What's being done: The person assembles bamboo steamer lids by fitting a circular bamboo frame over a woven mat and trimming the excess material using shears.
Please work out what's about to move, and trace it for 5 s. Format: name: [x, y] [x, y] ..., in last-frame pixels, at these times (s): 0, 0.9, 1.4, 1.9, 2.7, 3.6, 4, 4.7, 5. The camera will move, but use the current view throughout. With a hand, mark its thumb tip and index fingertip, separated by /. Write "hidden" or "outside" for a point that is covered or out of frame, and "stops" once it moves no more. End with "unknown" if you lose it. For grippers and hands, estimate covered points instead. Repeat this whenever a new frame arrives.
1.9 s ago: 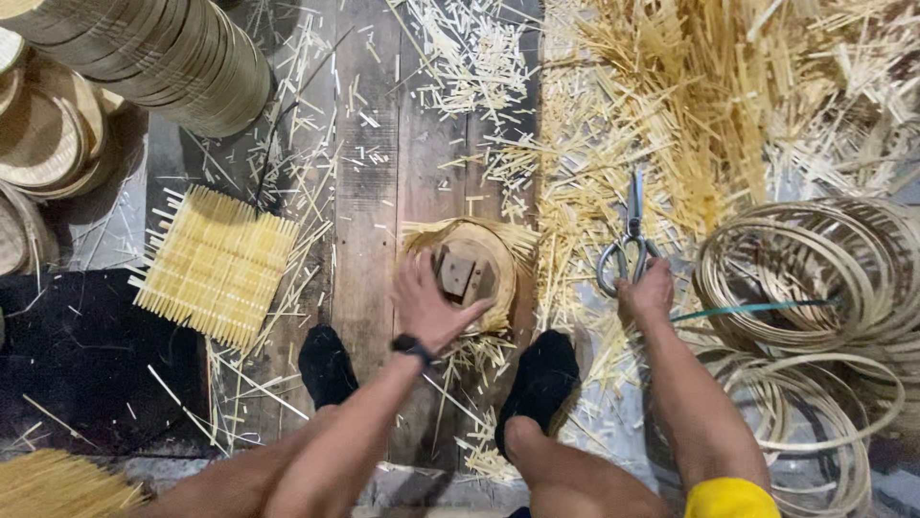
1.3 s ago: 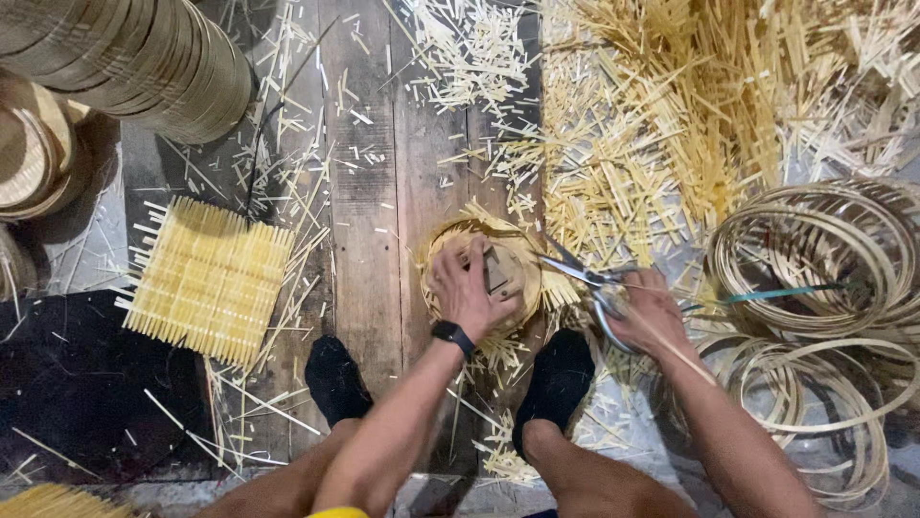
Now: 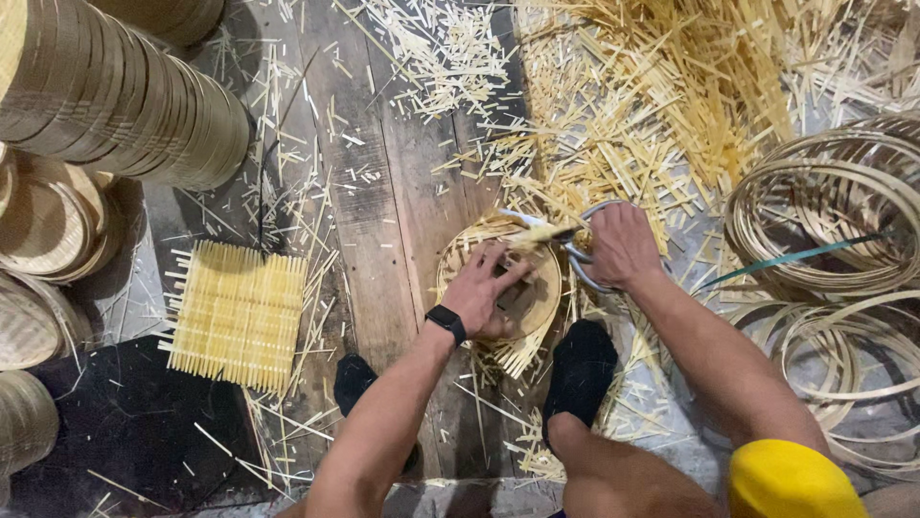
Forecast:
large metal shears: [565, 236] [559, 239] [565, 238] [569, 237] [564, 241] [544, 234] [655, 203] [667, 208] [667, 208]
left hand: [508, 327]/[528, 259] [524, 312]/[509, 253] [523, 292]/[482, 249] [524, 300]/[499, 241] [526, 283]/[484, 252] [511, 328]/[513, 266] [526, 286]/[488, 242] [508, 235]/[495, 232] [450, 265]/[445, 269]
right hand: [592, 248]/[617, 237] [575, 245]/[603, 237] [590, 246]/[610, 239] [584, 251]/[615, 243] [576, 254]/[608, 239] [575, 249]/[592, 242] [637, 224]/[652, 216] [552, 272]/[562, 277] [560, 297]/[567, 296]

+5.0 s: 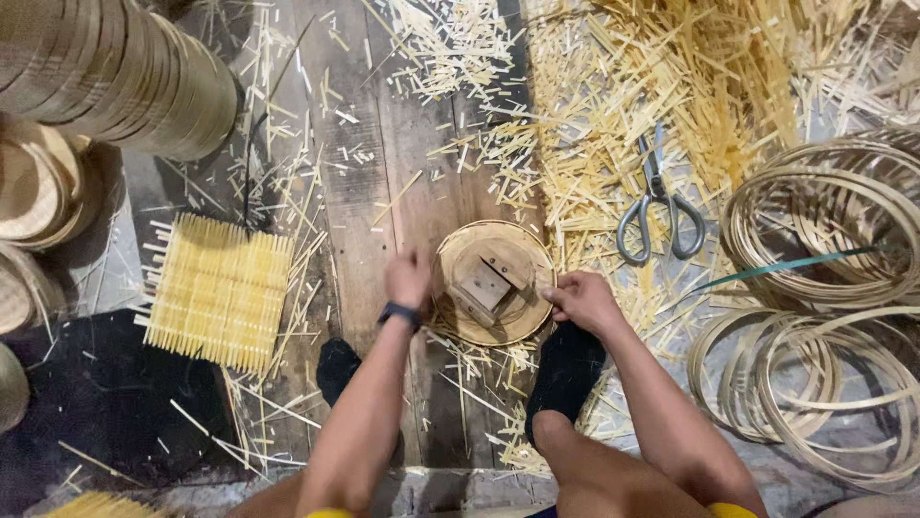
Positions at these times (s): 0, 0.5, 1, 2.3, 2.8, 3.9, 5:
round wooden mold with handle: [490, 282] [492, 279] [497, 261] [513, 257] [581, 281] [475, 263] [475, 263]
round woven bamboo lid: [492, 283] [496, 281] [500, 263] [496, 239] [433, 308] hidden hidden
woven bamboo mat: [218, 292] [218, 292] [218, 292] [218, 292] [218, 292] [189, 312] [40, 244]
left hand: [436, 252]/[431, 256] [436, 292]/[439, 291] [473, 312]/[479, 308] [461, 254]/[458, 228] [382, 280]/[383, 284] [282, 318]/[229, 304] [101, 300]/[110, 287]
right hand: [546, 288]/[553, 286] [545, 283]/[548, 288] [546, 291]/[545, 299] [535, 266]/[514, 248] [618, 294]/[593, 271] [534, 301]/[527, 306] [560, 294]/[548, 298]

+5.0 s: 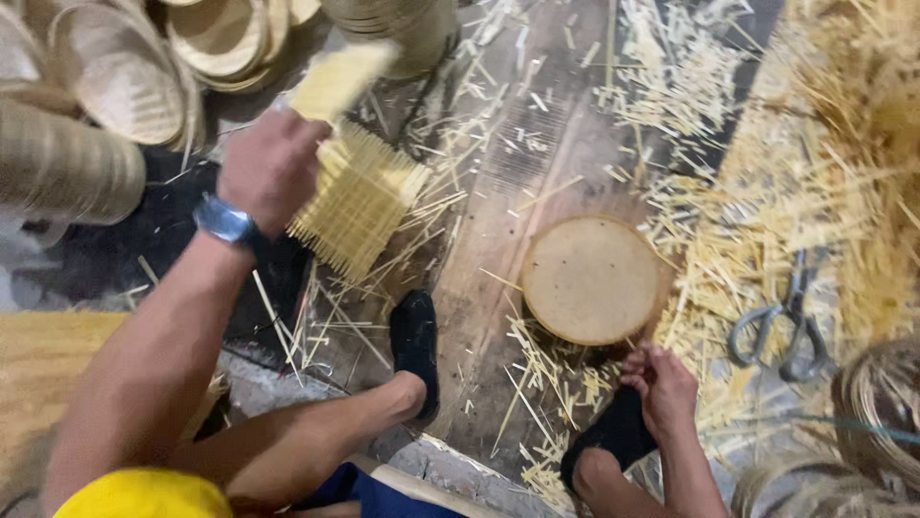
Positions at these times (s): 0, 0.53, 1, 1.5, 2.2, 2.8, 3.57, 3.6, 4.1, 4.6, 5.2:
woven bamboo mat: [339, 83] [593, 283] [613, 285] [622, 278] stops
thin bamboo ring: hidden hidden outside outside outside outside [572, 342] [572, 338] [535, 318] [615, 260] [620, 265]
left hand: [314, 152]/[325, 146] [539, 305]/[534, 278] [532, 264]/[518, 246] [532, 238]/[510, 215] [724, 372]/[746, 361] [584, 260]/[571, 345] [518, 213]/[520, 251] [515, 210]/[518, 248] [501, 207]/[504, 223] [548, 230]/[546, 213] [548, 250]/[544, 236]
right hand: [660, 345]/[641, 343] [640, 315]/[648, 313] [684, 327]/[707, 322] outside [797, 479]/[868, 463] [602, 349]/[616, 348] [783, 242]/[727, 268] [790, 240]/[730, 264] [733, 225]/[731, 293] [694, 279]/[707, 274] [689, 282]/[695, 281]

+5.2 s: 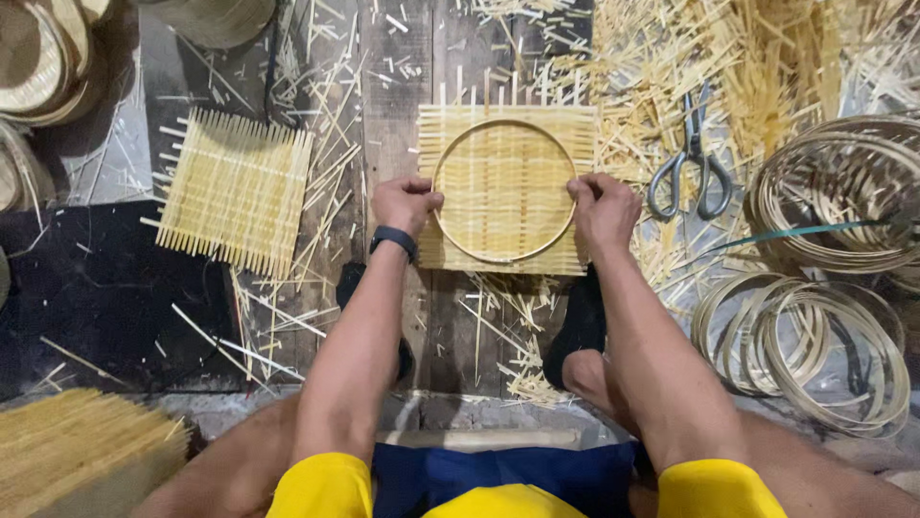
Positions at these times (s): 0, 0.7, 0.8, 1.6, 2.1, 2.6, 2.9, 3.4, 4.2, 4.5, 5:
large metal shears: [691, 158] [691, 158] [691, 158] [691, 158] [691, 158] [691, 158] [691, 158] [677, 163] [592, 183] [593, 176] [585, 176]
round wooden mold with handle: hidden hidden hidden hidden hidden hidden [546, 142] [507, 183] [514, 185] [517, 185] [521, 192]
woven bamboo mat: [506, 187] [506, 187] [506, 187] [523, 167] [503, 178] [521, 182] [559, 133] [519, 174] [524, 178] [525, 182] [530, 188]
thin bamboo ring: [505, 191] [504, 194] [501, 196] [520, 183] [503, 187] [517, 185] [548, 135] [507, 183] [515, 185] [516, 187] [521, 192]
left hand: [438, 196]/[430, 184] [436, 189]/[431, 188] [435, 184]/[430, 187] [516, 115]/[510, 115] [505, 109]/[493, 125] [513, 140]/[501, 124] [525, 150]/[513, 126] [514, 207]/[471, 158] [547, 202]/[508, 141] [534, 207]/[527, 141] [543, 207]/[541, 148]
right hand: [575, 185]/[580, 182] [572, 186]/[577, 188] [571, 189]/[575, 191] [463, 252]/[469, 209] [530, 118]/[535, 156] [625, 111]/[603, 141] [758, 198]/[774, 206] [655, 199]/[688, 187] [605, 199]/[632, 188] [608, 193]/[631, 182] [606, 185]/[627, 176]

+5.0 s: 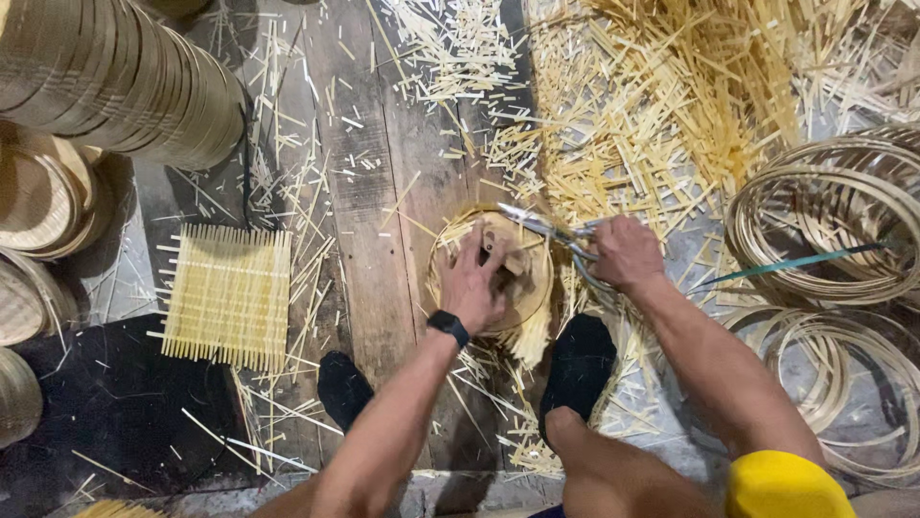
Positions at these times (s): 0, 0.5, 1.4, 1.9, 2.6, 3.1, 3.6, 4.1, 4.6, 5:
large metal shears: [566, 239] [580, 237] [557, 230] [563, 237] [566, 243] [556, 238] [549, 233] [560, 241] [560, 238] [559, 233]
left hand: [517, 284]/[503, 230] [527, 287]/[494, 233] [508, 321]/[525, 261] [512, 281]/[449, 238] [502, 293]/[463, 229] [523, 294]/[476, 240] [511, 299]/[494, 247] [501, 317]/[514, 271] [505, 317]/[515, 296] [515, 321]/[514, 313]
right hand: [586, 248]/[608, 235] [592, 245]/[613, 234] [582, 240]/[602, 234] [577, 257]/[607, 234] [574, 249]/[598, 243] [568, 252]/[596, 233] [577, 247]/[596, 230] [574, 250]/[598, 237] [584, 247]/[601, 237] [576, 248]/[599, 242]

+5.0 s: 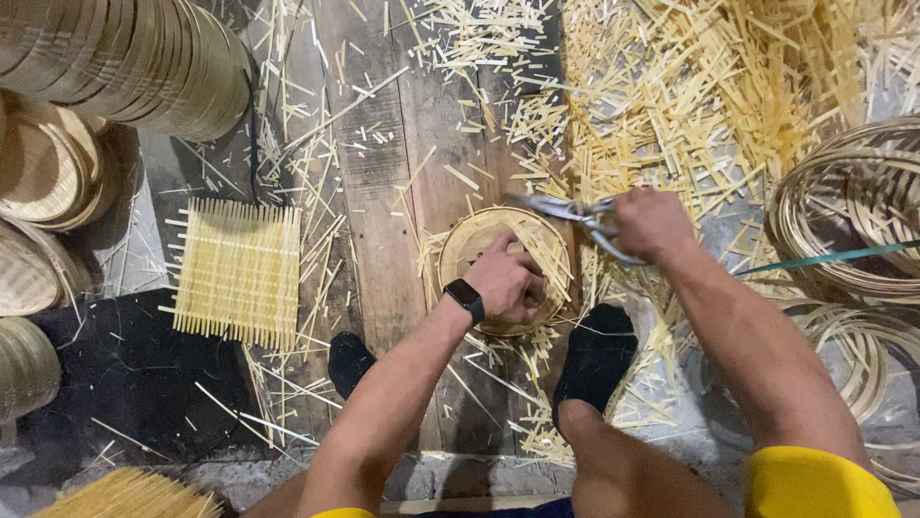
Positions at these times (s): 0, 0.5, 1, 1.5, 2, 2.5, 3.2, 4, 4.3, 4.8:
large metal shears: [584, 214] [682, 308] [684, 186] [677, 194] stops
round wooden mold with handle: [502, 269] [509, 247] [525, 269] [525, 269] [525, 269] [527, 269] [528, 239] [474, 314] [462, 350] [514, 335]
woven bamboo mat: [502, 269] [506, 249] [507, 256] [521, 271] [525, 270] [525, 265] [535, 232] [509, 252] [491, 271] [337, 32]
thin bamboo ring: [502, 269] [506, 249] [507, 256] [521, 271] [525, 270] [525, 265] [535, 232] [509, 252] [491, 271] [337, 32]
left hand: [536, 307]/[535, 299] [548, 241]/[528, 217] [469, 181]/[458, 193] [527, 204]/[520, 200] [531, 198]/[523, 192] [471, 239]/[463, 239] [491, 267]/[495, 271] [464, 266]/[466, 238] [432, 260]/[435, 250] [417, 224]/[429, 228]
right hand: [603, 228]/[629, 221] [680, 311]/[710, 314] [682, 220]/[709, 218] [576, 256]/[582, 247] [579, 255]/[587, 251] [581, 275]/[585, 280] [575, 278]/[570, 282] [507, 314]/[530, 242] [537, 333]/[569, 242] [584, 327]/[625, 240]

